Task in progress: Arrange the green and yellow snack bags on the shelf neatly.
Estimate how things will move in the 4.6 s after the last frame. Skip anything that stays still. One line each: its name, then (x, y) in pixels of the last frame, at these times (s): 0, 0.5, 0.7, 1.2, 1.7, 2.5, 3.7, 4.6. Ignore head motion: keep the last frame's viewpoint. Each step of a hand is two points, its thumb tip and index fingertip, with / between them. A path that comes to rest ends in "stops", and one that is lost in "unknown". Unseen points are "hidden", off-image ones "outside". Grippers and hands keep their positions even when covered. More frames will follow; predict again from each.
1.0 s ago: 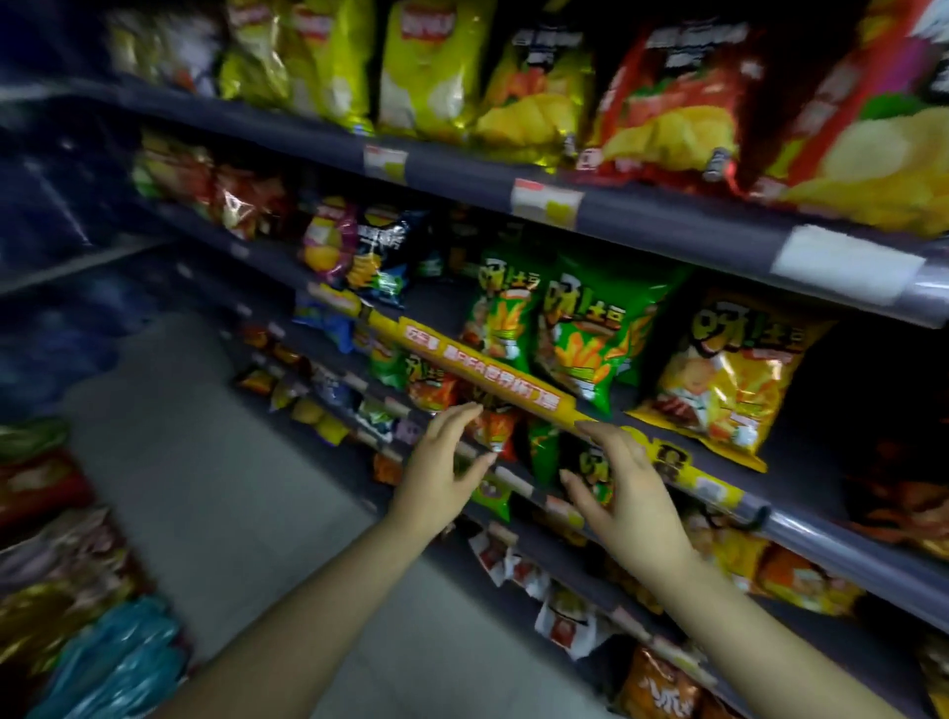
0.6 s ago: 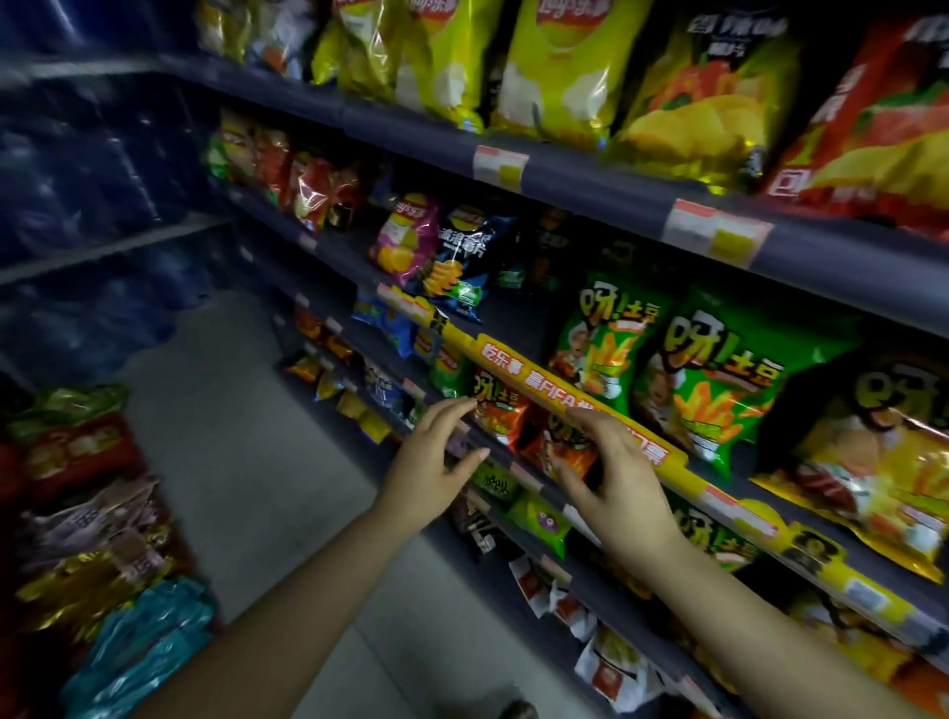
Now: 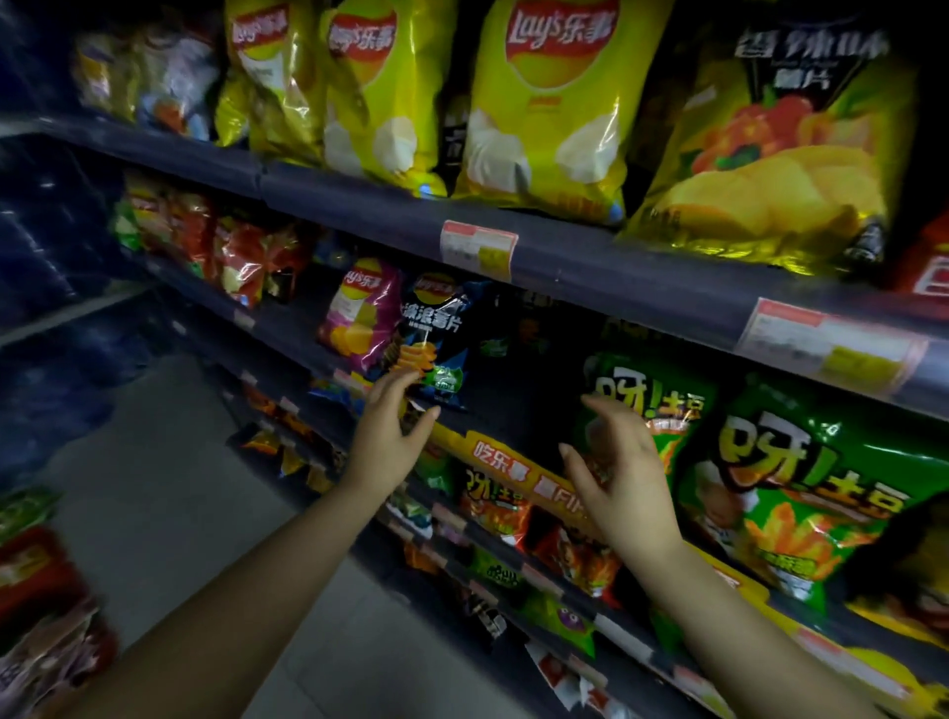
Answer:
dark blue Lay's chip bag: (434, 335) (434, 335) (434, 331) (480, 349) (468, 350) stops
green potato stick bag: (641, 415) (641, 415) (631, 420) (593, 397) (587, 397) (589, 402) stops
green potato stick bag: (808, 489) (808, 489) (808, 489) (808, 489) (808, 489) (790, 483) (742, 463) (774, 480)
yellow potato stick bag: (912, 578) (912, 578) (912, 578) (912, 578) (912, 578) (912, 578) outside outside
left hand: (438, 406)/(421, 368) (436, 348)/(420, 307) (439, 364)/(417, 306) (481, 381)/(465, 321) (459, 378)/(450, 325) (585, 439)/(593, 364) (730, 519)/(770, 437) (798, 530)/(846, 453)
right hand: (567, 449)/(583, 401) (609, 439)/(653, 397) (599, 431)/(659, 388) (553, 400)/(599, 361) (536, 421)/(564, 370) (737, 468)/(880, 453) outside outside

